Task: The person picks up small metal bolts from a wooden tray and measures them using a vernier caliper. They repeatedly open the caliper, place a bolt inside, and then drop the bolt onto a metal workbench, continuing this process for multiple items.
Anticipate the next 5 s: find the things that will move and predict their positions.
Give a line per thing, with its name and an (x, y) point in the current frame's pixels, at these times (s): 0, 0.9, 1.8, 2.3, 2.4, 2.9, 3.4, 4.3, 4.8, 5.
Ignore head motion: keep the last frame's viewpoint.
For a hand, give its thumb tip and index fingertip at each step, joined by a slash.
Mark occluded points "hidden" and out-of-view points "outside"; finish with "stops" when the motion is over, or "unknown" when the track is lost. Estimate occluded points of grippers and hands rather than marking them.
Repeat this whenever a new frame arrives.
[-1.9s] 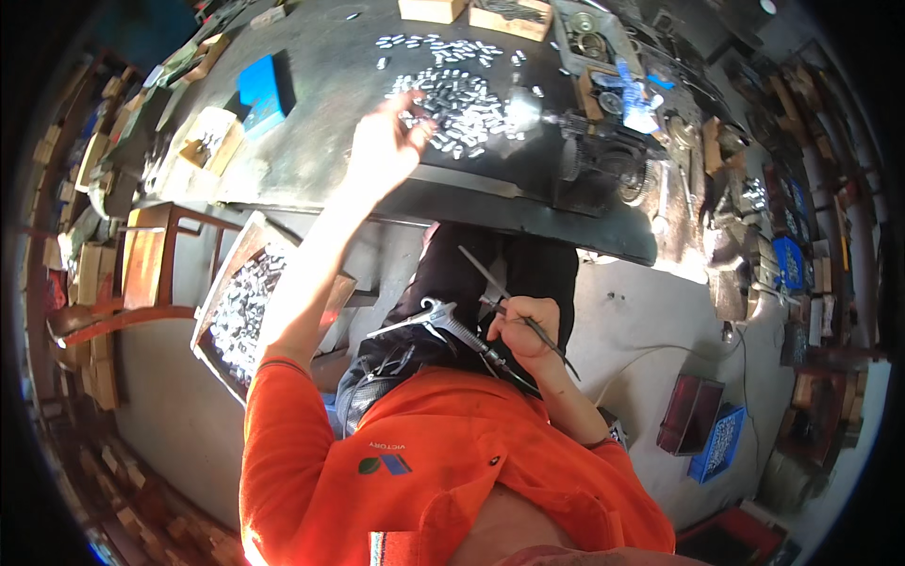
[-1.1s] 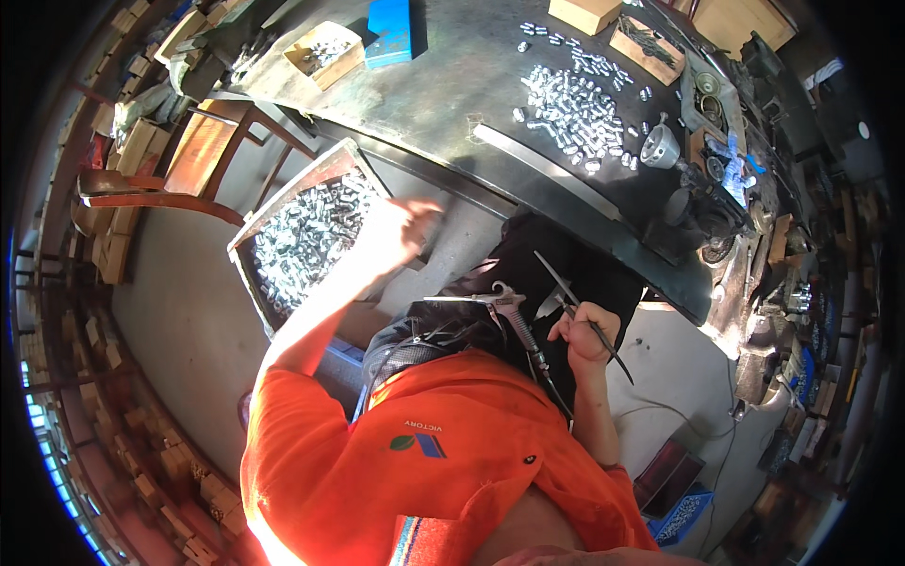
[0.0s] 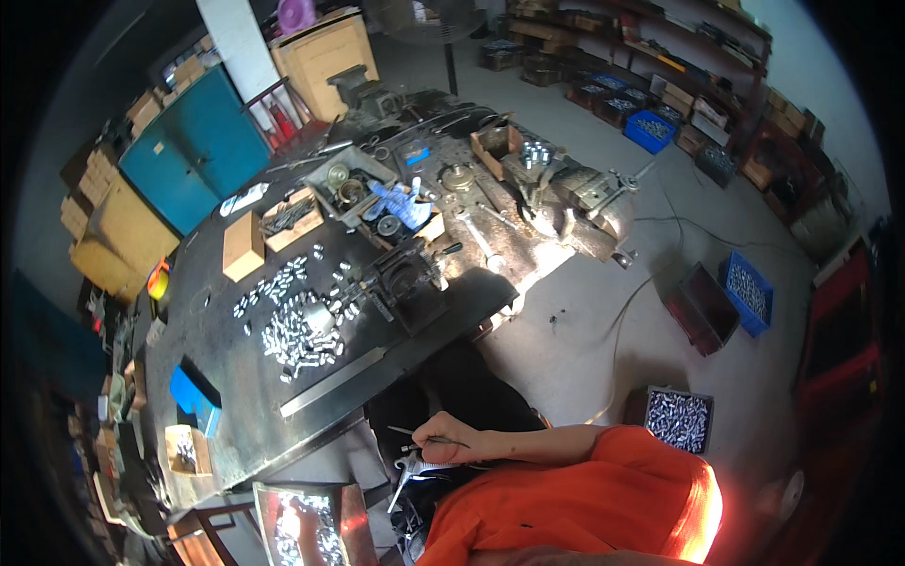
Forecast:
thin metal hand file: (438, 440) (441, 441) (427, 449) (441, 436) (444, 445) (430, 454) (453, 421) (438, 414) stops
small metal plug gauge: (410, 449) hidden (408, 454) (415, 445) (425, 457) (409, 467) (435, 432) (418, 427) (421, 435) (425, 431)
small silver bolt: hidden (373, 462) (399, 455) (371, 452) (364, 450) (389, 450) (276, 358) hidden hidden hidden
left hand: (299, 478)/(290, 467) (355, 462)/(364, 451) (394, 452)/(395, 449) (383, 451)/(376, 445) (373, 450)/(364, 446) (391, 452)/(383, 444) (293, 352)/(283, 345) (397, 435)/(402, 428) (314, 507)/(305, 504) (321, 502)/(309, 498)
right hand: (433, 455)/(441, 447) (420, 447)/(438, 445) (426, 460)/(431, 454) (438, 446)/(447, 445) (443, 455)/(453, 451) (426, 464)/(430, 460) (449, 435)/(463, 436) (434, 429)/(444, 431) (435, 438)/(446, 437) (438, 437)/(449, 436)

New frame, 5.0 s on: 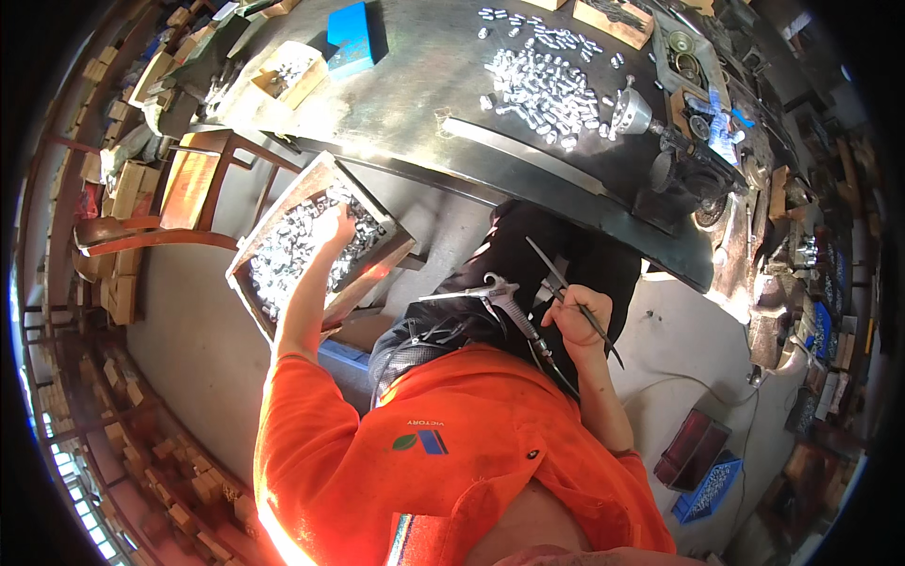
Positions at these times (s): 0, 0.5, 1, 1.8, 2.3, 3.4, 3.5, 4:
thin metal hand file: (578, 300) (556, 302) (543, 311) (560, 310) (554, 307) (546, 310) (562, 311) (584, 316)
small metal plug gauge: (554, 290) (529, 292) (523, 300) (532, 294) (535, 298) (521, 296) (532, 294) (557, 306)
small silver bolt: hidden (408, 227) (510, 290) (513, 265) (525, 289) (523, 269) (524, 256) (533, 60)
left hand: (355, 217)/(348, 205) (404, 237)/(406, 223) (509, 291)/(516, 288) (516, 270)/(525, 266) (529, 284)/(534, 286) (515, 271)/(526, 260) (519, 258)/(528, 248) (545, 61)/(540, 64)
right hand: (555, 306)/(567, 319) (538, 309)/(555, 321) (531, 326)/(549, 329) (543, 314)/(556, 324) (542, 311)/(551, 321) (530, 313)/(542, 319) (543, 310)/(557, 321) (562, 319)/(576, 337)

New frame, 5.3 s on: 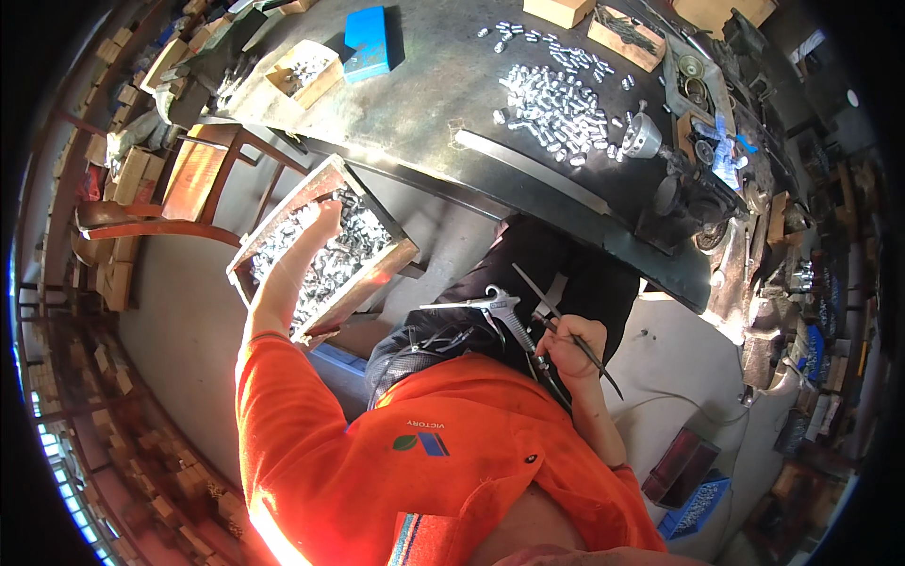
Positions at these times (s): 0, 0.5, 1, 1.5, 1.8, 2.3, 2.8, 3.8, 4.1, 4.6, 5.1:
thin metal hand file: (571, 331) (550, 334) (547, 326) (545, 330) (545, 328) (548, 322) (584, 321) (600, 323) (598, 326) (589, 311) (589, 316)
small metal plug gauge: (546, 321) (523, 322) (524, 312) (523, 313) (524, 313) (529, 309) (562, 314) (577, 311) (575, 314) (576, 304) (569, 308)
small silver bolt: (337, 198) (432, 258) (505, 303) (507, 301) (513, 302) (523, 301) (500, 252) (541, 210) (535, 102) hidden hidden
left hand: (332, 223)/(336, 213) (427, 264)/(438, 251) (503, 303)/(511, 301) (512, 296)/(497, 314) (513, 305)/(518, 304) (525, 293)/(530, 296) (504, 256)/(511, 246) (540, 211)/(543, 198) (554, 122)/(545, 93) (574, 295)/(579, 303) (454, 240)/(463, 236)
right hand: (551, 333)/(564, 349) (536, 334)/(552, 346) (533, 338)/(551, 339) (528, 338)/(547, 341) (529, 333)/(542, 338) (537, 321)/(546, 333) (561, 326)/(584, 344) (573, 319)/(588, 341) (577, 324)/(587, 345) (568, 310)/(582, 333) (575, 317)/(586, 336)

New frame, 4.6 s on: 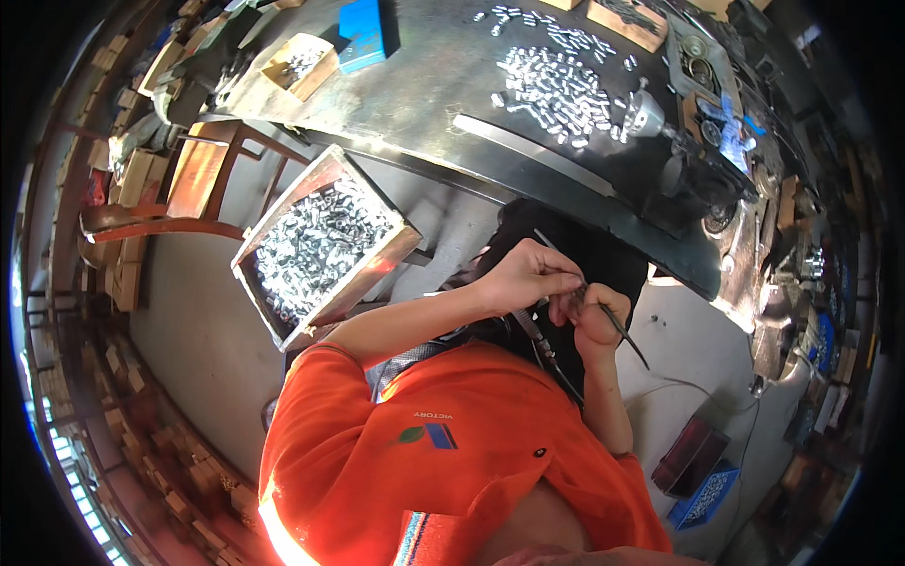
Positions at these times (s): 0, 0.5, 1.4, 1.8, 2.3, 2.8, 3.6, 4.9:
thin metal hand file: (594, 297) (594, 301) (579, 304) (577, 307) (561, 317) (561, 316) (565, 315) (577, 312)
small metal plug gauge: (580, 290) (574, 294) (558, 297) (556, 300) (534, 303) (536, 297) (540, 298) (550, 298)
small silver bolt: hidden hidden hidden (309, 213) (499, 273) (519, 283) (529, 286) (520, 217)
left hand: (578, 281)/(584, 288) (454, 227)/(463, 223) (311, 232)/(303, 226) (315, 226)/(312, 220) (492, 249)/(502, 264) (520, 264)/(523, 272) (525, 291)/(535, 275) (519, 223)/(528, 209)
right hand: (573, 296)/(587, 320) (580, 303)/(592, 322) (567, 304)/(573, 324) (562, 313)/(571, 328) (546, 318)/(561, 330) (549, 323)/(562, 326) (546, 317)/(557, 329) (560, 316)/(571, 331)

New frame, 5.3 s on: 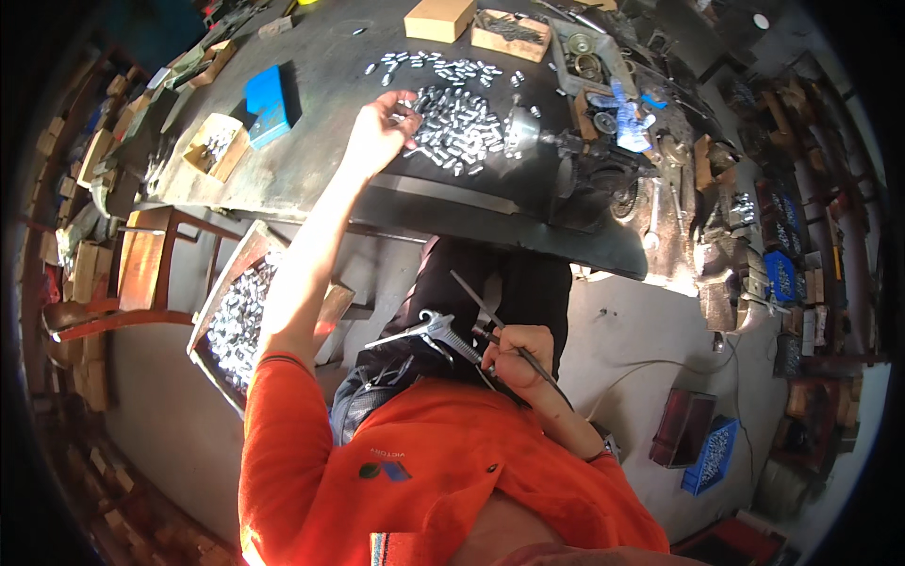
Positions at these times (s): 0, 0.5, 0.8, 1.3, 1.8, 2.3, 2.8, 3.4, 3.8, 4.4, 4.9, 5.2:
thin metal hand file: (515, 340) (503, 343) (505, 344) (503, 345) (490, 344) (474, 345) (506, 336) (477, 338) (527, 333) (515, 335) (506, 337) (501, 340)
small metal plug gauge: (486, 334) (476, 341) (477, 342) (477, 342) (459, 340) (448, 335) (474, 326) (445, 333) (500, 328) (490, 331) (480, 333) (473, 335)
small silver bolt: hidden hidden hidden (256, 278) (426, 321) (435, 329) (424, 292) (437, 303) (431, 178) hidden hidden hidden
left hand: (418, 123)/(416, 106) (258, 286)/(261, 270) (273, 285)/(266, 276) (268, 285)/(264, 281) (412, 317)/(428, 311) (437, 318)/(427, 340) (428, 303)/(429, 288) (433, 313)/(441, 295) (431, 186)/(430, 176) (277, 248)/(276, 231) (274, 264)/(264, 260) (296, 258)/(304, 272)
right hand: (499, 344)/(512, 358) (486, 347)/(501, 360) (488, 349)/(501, 363) (487, 348)/(501, 362) (475, 352)/(496, 354) (464, 352)/(479, 353) (487, 344)/(502, 351) (462, 349)/(473, 347) (505, 342)/(522, 355) (497, 342)/(513, 355) (486, 343)/(504, 355) (486, 345)/(501, 355)

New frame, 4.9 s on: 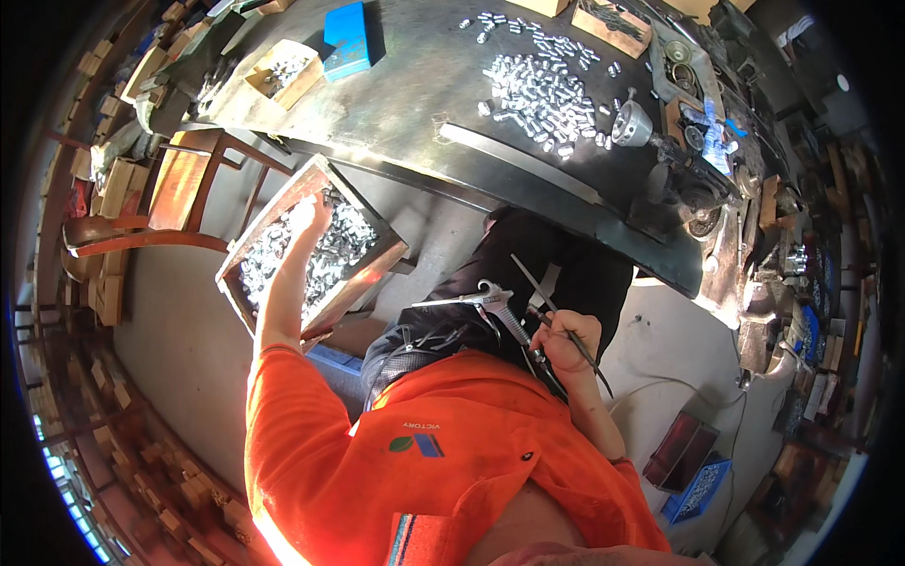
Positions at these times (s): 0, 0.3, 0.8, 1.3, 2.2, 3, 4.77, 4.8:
thin metal hand file: (566, 327) (560, 328) (548, 331) (554, 330) (549, 330) (568, 349) (583, 307) (584, 306)
small metal plug gauge: (542, 317) (534, 317) (524, 318) (530, 314) (528, 313) (536, 339) (562, 298) (565, 296)
small silver bolt: hidden (360, 210) (505, 308) (513, 300) (517, 306) (494, 246) hidden hidden
left hand: (328, 201)/(317, 195) (362, 199)/(368, 215) (508, 287)/(492, 314) (507, 306)/(517, 296) (519, 301)/(507, 313) (494, 256)/(500, 241) (563, 278)/(564, 291) (562, 278)/(565, 291)
right hand: (545, 328)/(561, 344) (544, 330)/(557, 344) (532, 343)/(551, 344) (539, 338)/(554, 341) (535, 334)/(551, 338) (555, 351)/(571, 363) (551, 309)/(564, 320) (553, 310)/(567, 321)

